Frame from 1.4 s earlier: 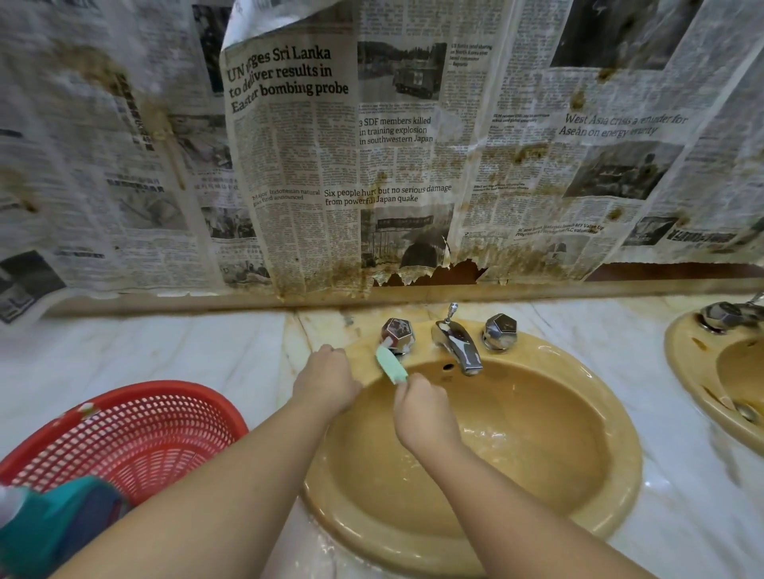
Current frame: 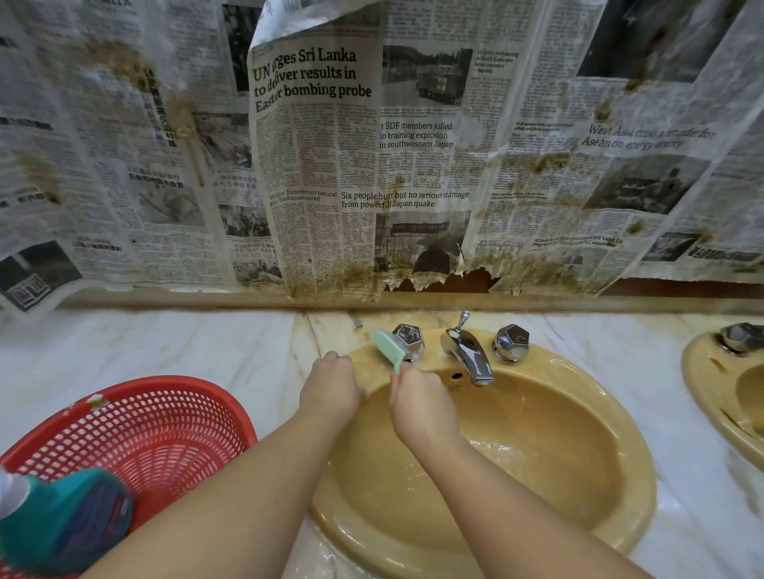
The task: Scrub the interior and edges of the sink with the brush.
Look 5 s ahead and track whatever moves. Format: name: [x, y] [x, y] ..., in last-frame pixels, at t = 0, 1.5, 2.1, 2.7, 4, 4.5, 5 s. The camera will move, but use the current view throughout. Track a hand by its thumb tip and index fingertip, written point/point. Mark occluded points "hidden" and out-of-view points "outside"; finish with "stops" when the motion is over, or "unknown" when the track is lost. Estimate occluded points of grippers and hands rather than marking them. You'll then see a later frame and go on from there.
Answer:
mint green scrub brush: [393, 355] [418, 367] [400, 379] [438, 367] [498, 359] [489, 336] [489, 341]
left hand: [366, 388]/[347, 367] [366, 390]/[348, 366] [366, 389]/[347, 363] [382, 362]/[393, 328] [466, 374]/[479, 362] [469, 381]/[478, 366] [458, 377]/[477, 364]
right hand: [398, 372]/[399, 382] [404, 386]/[400, 382] [390, 394]/[386, 385] [436, 383]/[432, 392] [516, 367]/[509, 375] [506, 356]/[493, 355] [502, 360]/[495, 355]

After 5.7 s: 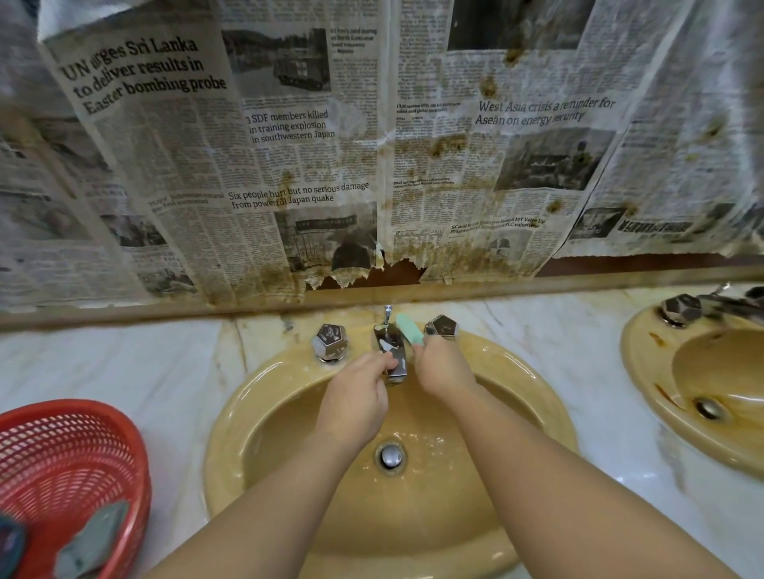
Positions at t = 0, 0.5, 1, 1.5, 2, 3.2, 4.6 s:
mint green scrub brush: [413, 335] [425, 352] [424, 363] [425, 370] [423, 359] [403, 329] [464, 325]
left hand: [369, 375]/[393, 359] [367, 377]/[392, 358] [371, 375]/[392, 361] [368, 377]/[388, 362] [372, 376]/[393, 362] [360, 375]/[374, 363] [402, 368]/[405, 369]
right hand: [421, 343]/[423, 359] [433, 367]/[433, 378] [445, 369]/[435, 389] [438, 377]/[428, 394] [439, 368]/[434, 390] [410, 324]/[439, 335] [482, 332]/[482, 353]

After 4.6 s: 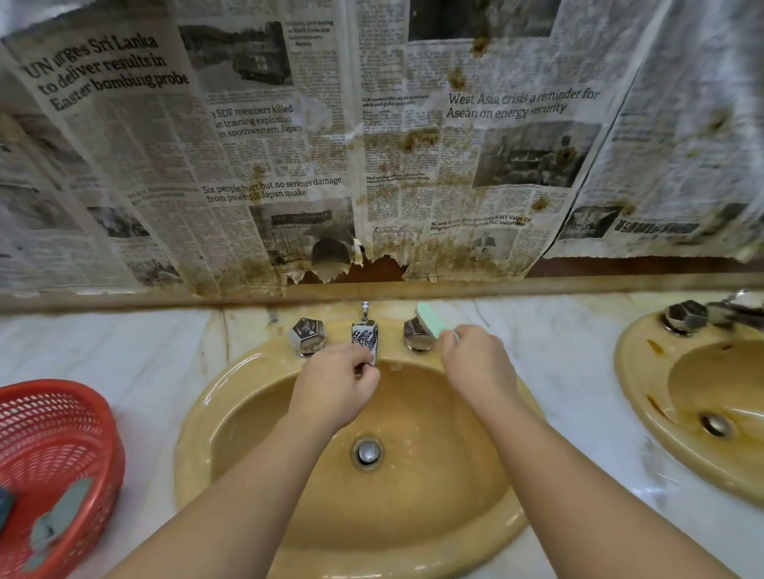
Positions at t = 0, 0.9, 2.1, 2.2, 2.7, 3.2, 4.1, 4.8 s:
mint green scrub brush: [437, 325] [428, 314] [432, 360] [437, 353] [426, 363] [411, 346] [403, 350] [448, 346]
left hand: [367, 365]/[372, 366] [368, 358]/[366, 368] [398, 348]/[422, 312] [397, 349]/[422, 314] [383, 353]/[397, 338] [383, 356]/[387, 353] [371, 355]/[368, 369] [419, 355]/[427, 322]
right hand: [455, 332]/[455, 353] [447, 323]/[445, 344] [433, 376]/[421, 377] [434, 368]/[421, 368] [434, 382]/[435, 392] [421, 360]/[428, 366] [399, 359]/[404, 374] [460, 351]/[460, 370]

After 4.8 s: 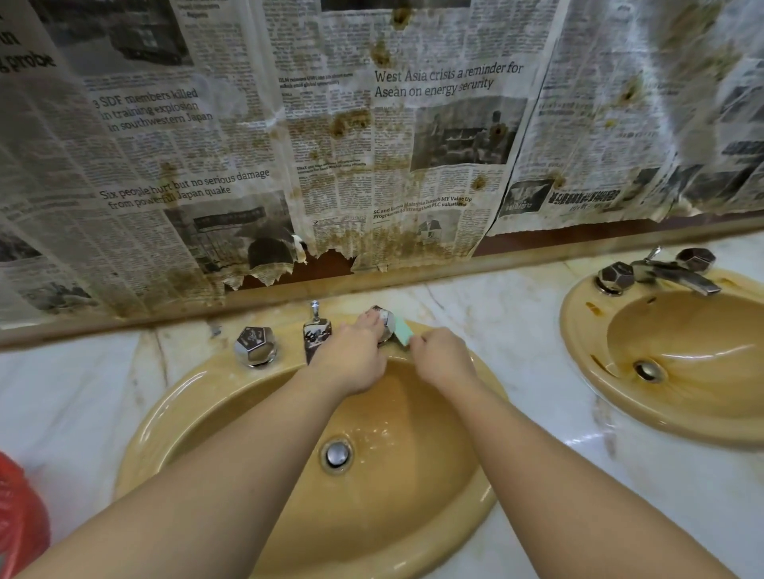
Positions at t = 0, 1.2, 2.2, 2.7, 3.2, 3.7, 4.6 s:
mint green scrub brush: [405, 335] [384, 432] [329, 436] [331, 433] [315, 435] [318, 425] [323, 436]
left hand: [377, 350]/[381, 314] [369, 396]/[373, 415] [322, 396]/[332, 401] [328, 404]/[336, 403] [317, 402]/[328, 404] [324, 394]/[328, 401] [316, 411]/[330, 415]
right hand: [417, 339]/[420, 358] [398, 463]/[387, 448] [364, 340]/[359, 320] [351, 350]/[356, 358] [320, 381]/[320, 399] [331, 392]/[324, 397] [336, 400]/[330, 399]

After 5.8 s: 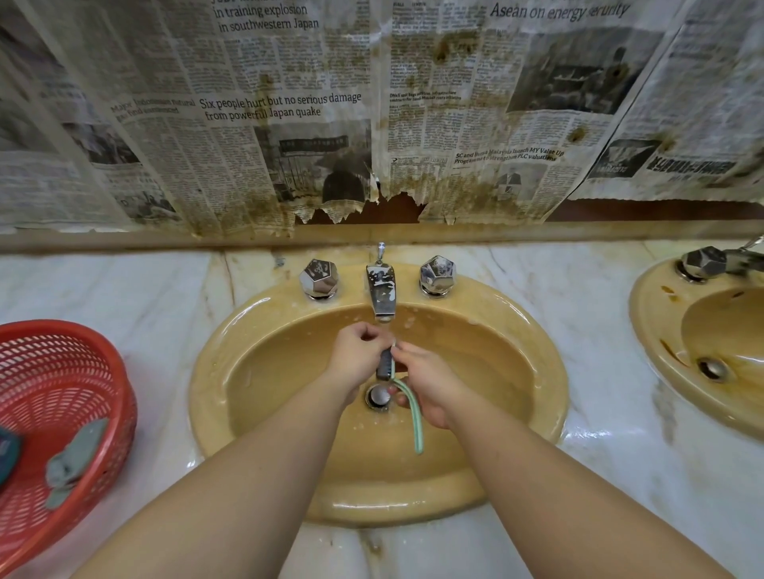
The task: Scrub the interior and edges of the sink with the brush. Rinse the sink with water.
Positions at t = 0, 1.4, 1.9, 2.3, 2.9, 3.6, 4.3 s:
mint green scrub brush: [396, 382] [408, 374] [436, 386] [359, 386] [94, 381] [42, 441] [42, 441]
left hand: [392, 338]/[391, 339] [373, 342]/[383, 339] [345, 384]/[352, 390] [330, 389]/[328, 402] [66, 370]/[56, 363] [256, 343]/[247, 331] [319, 372]/[338, 348]
right hand: [392, 347]/[379, 339] [406, 362]/[394, 380] [450, 399]/[452, 391] [366, 410]/[364, 394] [245, 399]/[251, 406] [391, 356]/[382, 350] [380, 346]/[355, 349]

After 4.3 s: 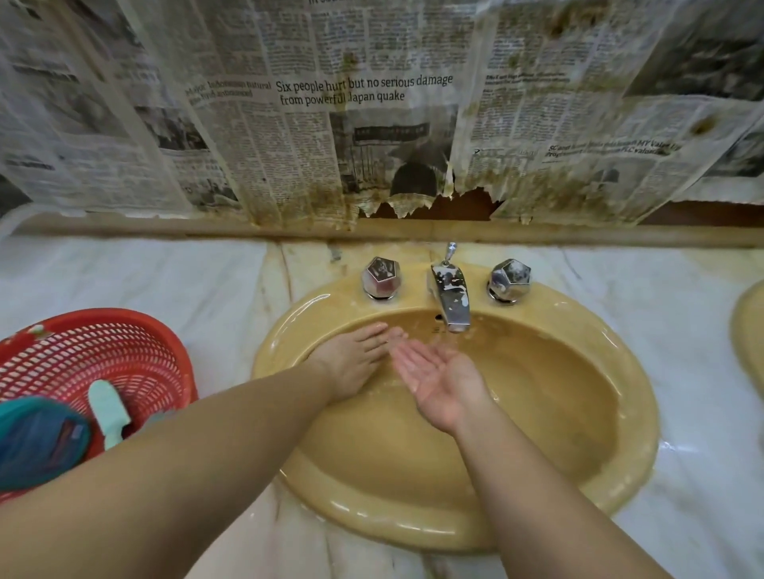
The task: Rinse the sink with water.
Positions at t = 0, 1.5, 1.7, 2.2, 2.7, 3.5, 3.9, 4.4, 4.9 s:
left hand: [374, 374]/[392, 349] [382, 470]/[388, 436] [356, 407]/[366, 363] [427, 497]/[426, 478] [406, 462]/[378, 408] [395, 454]/[381, 410] [418, 359]/[440, 352] [454, 344]/[472, 344] [453, 351]/[473, 347]
right hand: [441, 353]/[413, 353] [451, 352]/[426, 353] [454, 358]/[435, 359] [435, 366]/[415, 383] [454, 349]/[435, 359] [423, 397]/[420, 418] [473, 392]/[463, 389] [496, 372]/[472, 354] [520, 407]/[494, 382]

